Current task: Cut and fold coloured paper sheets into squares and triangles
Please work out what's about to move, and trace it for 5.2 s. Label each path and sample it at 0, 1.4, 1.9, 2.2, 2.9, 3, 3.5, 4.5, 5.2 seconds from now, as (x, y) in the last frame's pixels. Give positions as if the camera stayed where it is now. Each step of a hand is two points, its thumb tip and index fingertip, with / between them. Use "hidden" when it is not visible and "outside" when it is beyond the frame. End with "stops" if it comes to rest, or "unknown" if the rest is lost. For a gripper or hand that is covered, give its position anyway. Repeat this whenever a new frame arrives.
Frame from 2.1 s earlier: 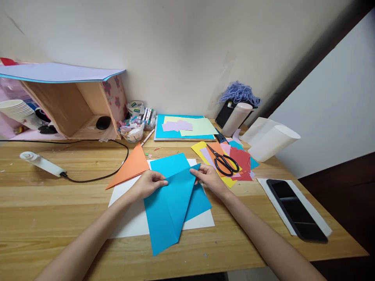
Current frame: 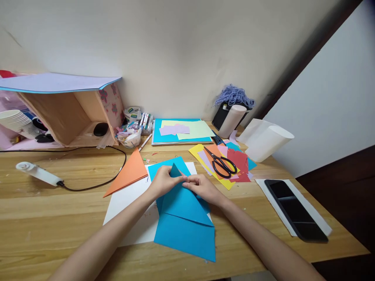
blue paper sheet: (185, 220) (171, 174) (178, 173) (181, 177) (189, 172) (187, 176) (179, 201) (189, 184) (201, 156)
left hand: (187, 176)/(184, 177) (161, 150)/(158, 151) (163, 153)/(162, 153) (162, 158)/(160, 157) (143, 149)/(143, 149) (147, 148)/(147, 147) (183, 175)/(182, 179) (166, 172)/(164, 178) (154, 163)/(153, 163)
right hand: (184, 183)/(186, 191) (203, 159)/(199, 159) (200, 164)/(197, 165) (202, 163)/(202, 164) (208, 159)/(208, 159) (205, 161)/(204, 161) (191, 175)/(189, 173) (204, 163)/(203, 164) (219, 153)/(217, 151)

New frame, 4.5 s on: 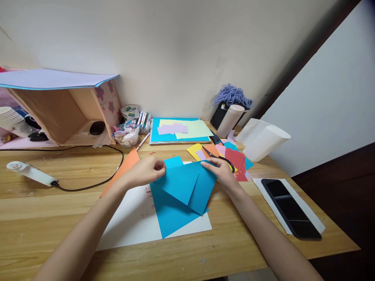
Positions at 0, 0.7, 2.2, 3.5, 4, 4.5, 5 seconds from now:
blue paper sheet: (187, 184) (199, 156) (196, 163) stops
blue paper sheet: (172, 209) (172, 209) (190, 186) (187, 192) (185, 194) stops
left hand: (164, 172)/(162, 178) (152, 163)/(151, 163) (167, 171)/(163, 166) (166, 172)/(166, 167) (167, 172)/(165, 168) (167, 172)/(165, 168) (183, 179)/(186, 164)
right hand: (202, 163)/(201, 164) (217, 153)/(216, 151) (197, 170)/(190, 161) (195, 187)/(181, 182) (191, 191)/(180, 183) stops

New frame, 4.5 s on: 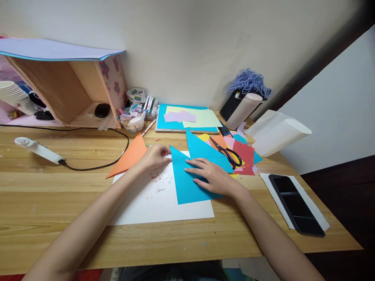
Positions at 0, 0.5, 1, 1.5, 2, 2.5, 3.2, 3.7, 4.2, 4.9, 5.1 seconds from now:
blue paper sheet: (190, 181) (190, 183) (189, 183) (189, 183) (189, 183) (188, 176) (177, 193) (179, 192) (179, 191) (175, 186) (175, 186)
left hand: (172, 159)/(170, 155) (189, 167)/(192, 153) (186, 169)/(189, 153) (185, 168)/(184, 153) (185, 167)/(183, 153) (182, 153)/(176, 155) (189, 166)/(179, 174) (191, 165)/(179, 173) (192, 165)/(181, 172) (189, 159)/(185, 164) (188, 157)/(184, 164)
right hand: (196, 179)/(186, 171) (196, 180)/(186, 171) (195, 179)/(184, 169) (196, 180)/(184, 170) (195, 174)/(187, 168) (193, 167)/(192, 161) (201, 160)/(200, 163) (207, 154)/(206, 156) (210, 152)/(209, 152) (213, 151)/(211, 148) (215, 151)/(212, 149)

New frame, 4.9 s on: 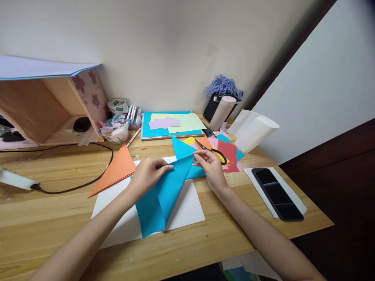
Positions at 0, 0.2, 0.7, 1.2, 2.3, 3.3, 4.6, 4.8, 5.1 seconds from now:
blue paper sheet: (161, 196) (161, 196) (161, 199) (163, 195) (171, 189) (163, 182) (174, 185) (176, 180) (170, 157)
left hand: (173, 166)/(170, 171) (172, 165)/(170, 172) (175, 166)/(171, 172) (173, 164)/(169, 171) (167, 157)/(164, 165) (156, 150)/(152, 154) (167, 166)/(165, 162) (167, 167)/(164, 168) (157, 152)/(154, 158)
right hand: (195, 155)/(194, 153) (197, 154)/(195, 153) (192, 157)/(192, 165) (186, 164)/(188, 168) (180, 170)/(185, 178) (181, 174)/(189, 181) (189, 162)/(187, 166) (195, 156)/(191, 158) (213, 158)/(214, 156)

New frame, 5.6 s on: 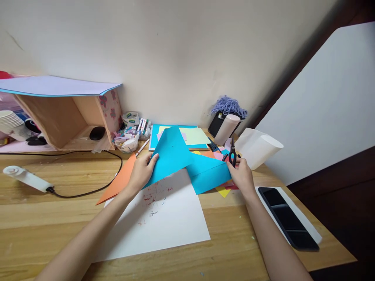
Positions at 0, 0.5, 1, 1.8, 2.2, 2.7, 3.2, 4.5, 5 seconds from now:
blue paper sheet: (169, 156) (166, 152) (165, 149) (172, 156) (171, 155) (170, 156) (174, 161) (175, 165) (176, 168)
black-handled scissors: (232, 153) (246, 152) (192, 190) (193, 189) stops
left hand: (158, 156)/(157, 164) (154, 152)/(153, 160) (153, 152)/(152, 159) (160, 156)/(155, 166) (159, 156)/(154, 166) (158, 155)/(153, 165) (163, 158)/(158, 168) (167, 162)/(167, 168) (170, 163)/(167, 172)
right hand: (227, 161)/(232, 160) (238, 153)/(239, 155) (201, 183)/(186, 196) (199, 184)/(186, 197) (196, 185)/(188, 196) (187, 189)/(189, 195) (194, 185)/(187, 196) (189, 185)/(186, 194) (194, 184)/(188, 197)

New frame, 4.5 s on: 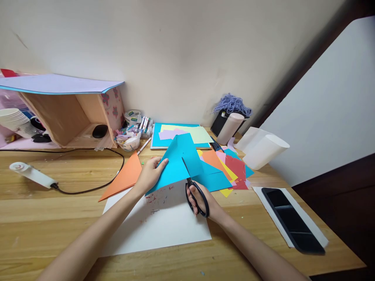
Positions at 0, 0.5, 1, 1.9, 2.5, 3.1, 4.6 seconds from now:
blue paper sheet: (177, 164) (178, 167) (178, 167) (175, 177) (170, 189) (171, 193) (168, 205)
black-handled scissors: (192, 186) (195, 186) (194, 184) (194, 184) (190, 192) (191, 191) (188, 192)
left hand: (169, 160)/(169, 167) (172, 162)/(169, 171) (172, 162)/(170, 170) (172, 162)/(170, 172) (171, 162)/(167, 174) (174, 164)/(169, 176) (174, 165)/(170, 177)
right hand: (190, 184)/(188, 193) (195, 183)/(189, 196) (191, 184)/(190, 194) (190, 186)/(190, 194) (188, 190)/(186, 200) (190, 188)/(186, 205) (183, 194)/(180, 202)

